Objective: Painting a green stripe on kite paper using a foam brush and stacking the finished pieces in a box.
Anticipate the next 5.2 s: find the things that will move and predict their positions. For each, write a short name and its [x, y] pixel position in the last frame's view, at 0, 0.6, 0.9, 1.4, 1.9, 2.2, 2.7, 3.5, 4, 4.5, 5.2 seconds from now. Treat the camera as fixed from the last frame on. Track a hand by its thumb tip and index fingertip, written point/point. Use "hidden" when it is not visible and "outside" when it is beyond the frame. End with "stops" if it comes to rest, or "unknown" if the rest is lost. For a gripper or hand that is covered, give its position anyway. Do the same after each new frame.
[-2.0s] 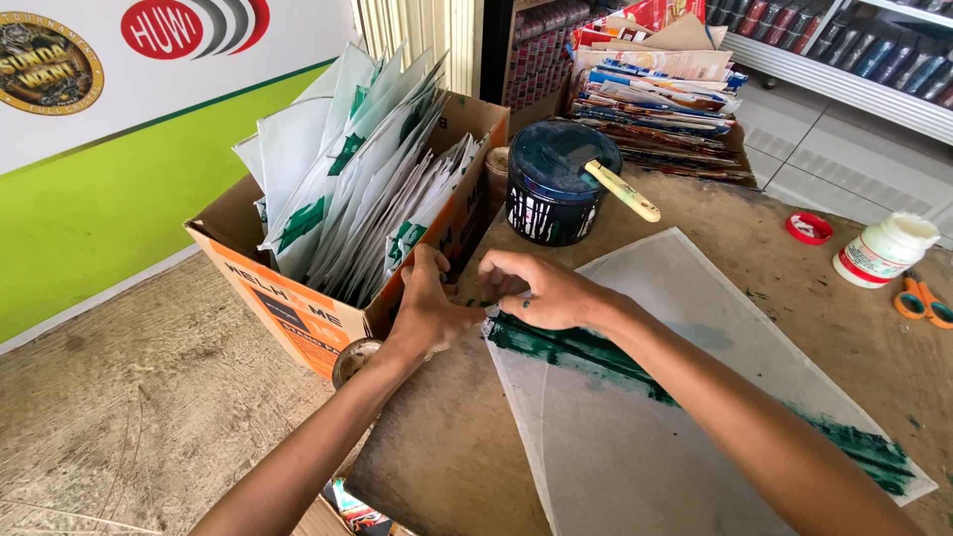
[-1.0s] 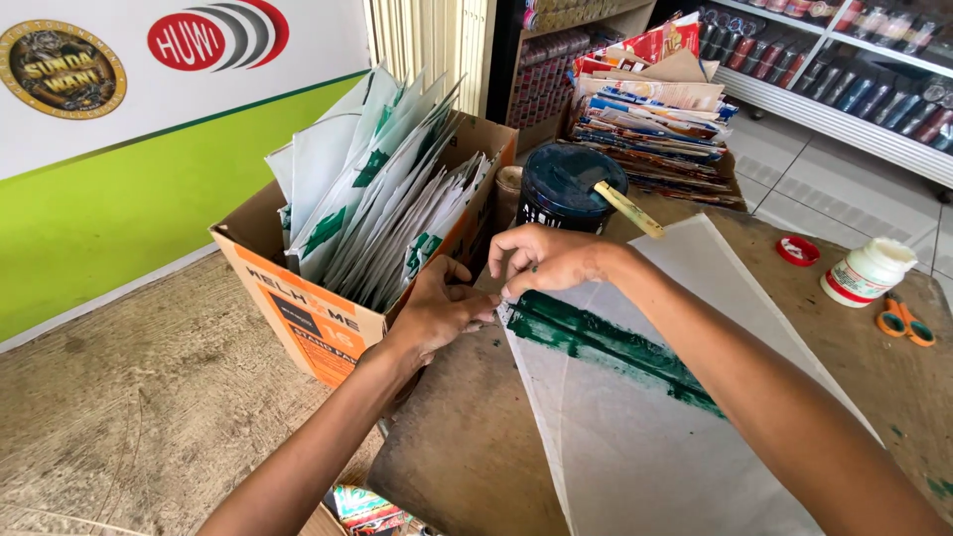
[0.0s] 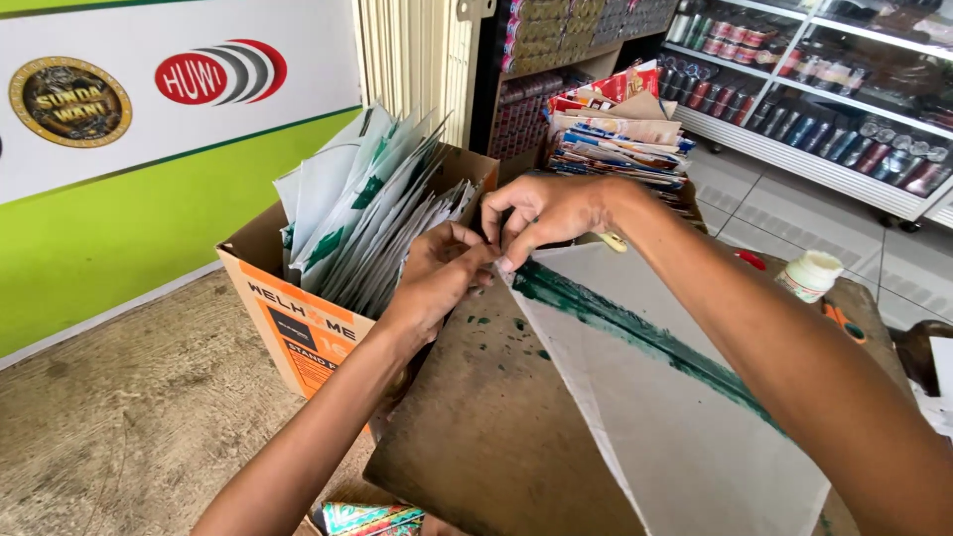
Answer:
white paper kite with green stripe: [677, 362] [662, 398] [630, 437] [565, 389] [540, 284] [519, 150] [466, 108] [456, 78] [429, 59] [400, 87] [401, 100]
left hand: [497, 248]/[487, 245] [469, 297]/[459, 287] [457, 299]/[450, 284] [418, 212]/[422, 208] [135, 101]/[163, 95] [197, 177]/[212, 160] [175, 173]/[187, 159] [181, 186]/[184, 190] [260, 243]/[256, 235] [296, 252]/[290, 246] [310, 258]/[305, 247]
right hand: [506, 272]/[490, 251] [479, 318]/[461, 287] [466, 320]/[449, 285] [478, 214]/[466, 183] [564, 54]/[565, 40] [623, 29]/[629, 15] [630, 40]/[633, 37] [594, 3]/[595, 17] outside outside outside

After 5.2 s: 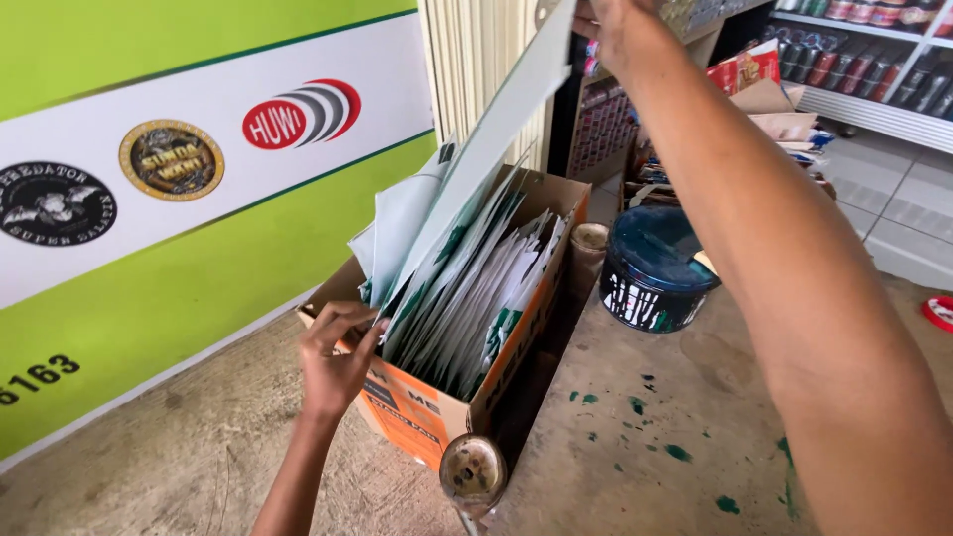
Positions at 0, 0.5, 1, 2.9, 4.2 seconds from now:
white paper kite with green stripe: [484, 149] [479, 144] [449, 137] [446, 168] [424, 196]
left hand: [386, 326]/[381, 313] [376, 323]/[373, 310] [366, 321]/[365, 306] [375, 329]/[368, 323] [376, 336]/[372, 312]

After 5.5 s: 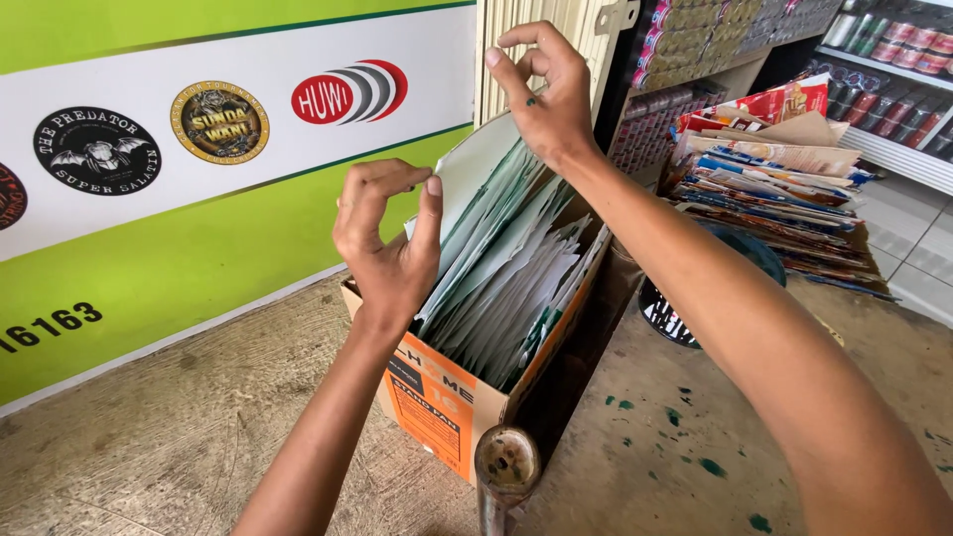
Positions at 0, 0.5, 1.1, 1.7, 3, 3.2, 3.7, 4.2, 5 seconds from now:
white paper kite with green stripe: [474, 182] [476, 188] [481, 187] [528, 169] [660, 205] [660, 205] hidden hidden hidden
left hand: [430, 179]/[428, 179] [449, 192]/[444, 192] [460, 217]/[448, 209] [512, 225]/[505, 219] outside/[854, 472] [853, 530]/[844, 459] outside/[858, 468] [857, 533]/[844, 464] outside/[845, 464]
right hand: [488, 55]/[495, 45] [506, 69]/[509, 63] [529, 64]/[533, 57] [592, 72]/[606, 52] outside outside outside outside outside

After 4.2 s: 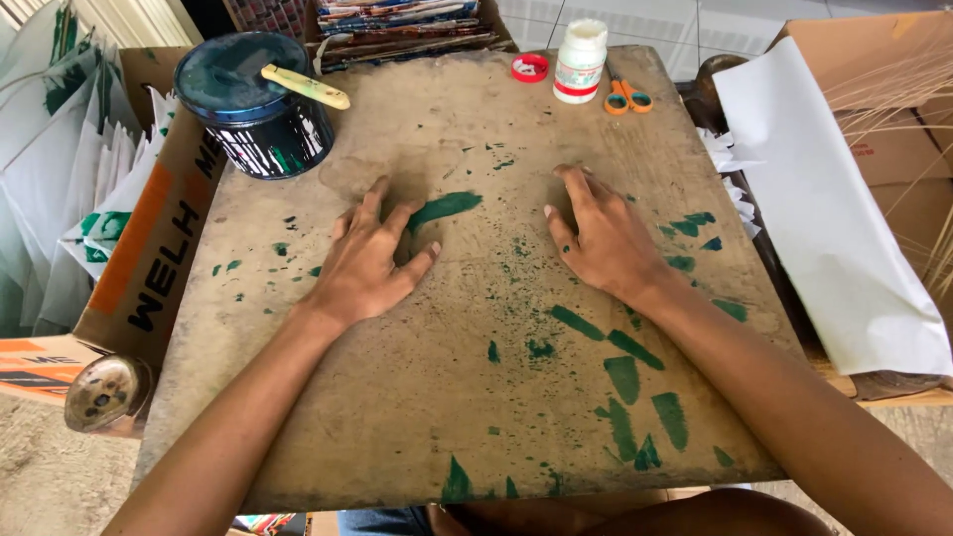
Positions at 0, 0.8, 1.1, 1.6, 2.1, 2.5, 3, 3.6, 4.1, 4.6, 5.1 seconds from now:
left hand: [435, 252]/[422, 206] [438, 253]/[422, 205] [436, 253]/[422, 207] [437, 255]/[427, 210] [509, 271]/[497, 225] [612, 272]/[593, 220] [622, 261]/[608, 216] [683, 177]/[686, 155] [696, 168]/[696, 156] [698, 158]/[696, 161] [713, 140]/[723, 118]
right hand: [553, 208]/[553, 169] [550, 215]/[555, 174] [551, 213]/[557, 171] [567, 221]/[574, 176] [608, 247]/[616, 185] [633, 266]/[652, 189] [645, 261]/[665, 181] [735, 187]/[724, 156] [722, 186]/[705, 182] [721, 185]/[708, 183] [737, 166]/[746, 144]

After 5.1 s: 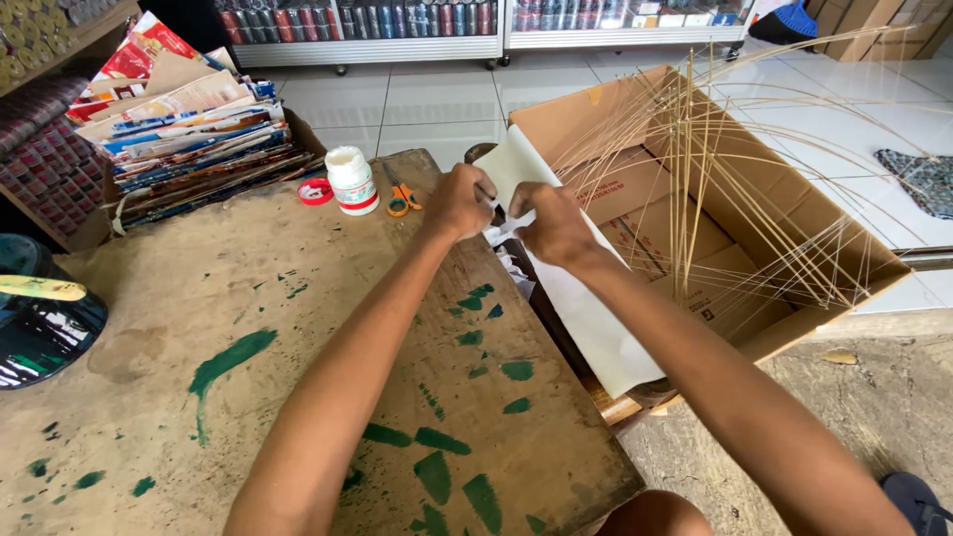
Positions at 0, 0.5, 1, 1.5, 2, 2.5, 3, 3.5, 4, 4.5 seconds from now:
left hand: [491, 216]/[493, 197] [490, 218]/[493, 208] [495, 236]/[491, 216] [489, 228]/[483, 178] [489, 235]/[484, 195] [504, 238]/[514, 229] [497, 237]/[503, 218] [504, 237]/[508, 206] [534, 251]/[527, 227] [538, 253]/[527, 229]
right hand: [514, 234]/[512, 216] [509, 235]/[507, 211] [504, 236]/[516, 201] [504, 235]/[511, 192] [507, 237]/[514, 189] [534, 254]/[533, 217] [536, 253]/[538, 220] [534, 256]/[535, 229] [535, 279]/[538, 251] [541, 276]/[542, 250]

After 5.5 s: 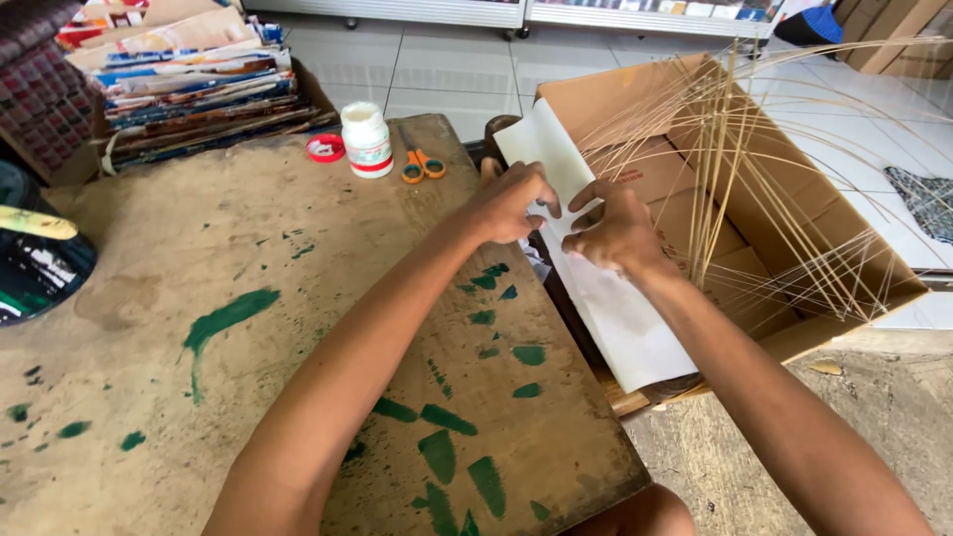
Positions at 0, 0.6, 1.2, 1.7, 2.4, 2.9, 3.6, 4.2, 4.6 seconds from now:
blank white paper sheet: [591, 271] [593, 268] [597, 267] [597, 266] [616, 241] [634, 237] [613, 234] [643, 225] [641, 229]
left hand: [545, 224]/[550, 210] [555, 221]/[555, 209] [546, 209]/[555, 207] [546, 186]/[553, 187] [543, 115]/[556, 114] [537, 94]/[546, 97] [522, 74]/[547, 78] [535, 46]/[557, 42] [526, 32]/[550, 29]
right hand: [562, 249]/[566, 217] [556, 234]/[573, 204] [558, 238]/[576, 199] [574, 244]/[588, 199] [644, 260]/[637, 199] [651, 269]/[647, 215] [685, 235]/[673, 193] [671, 246]/[670, 195] [666, 248]/[665, 195]

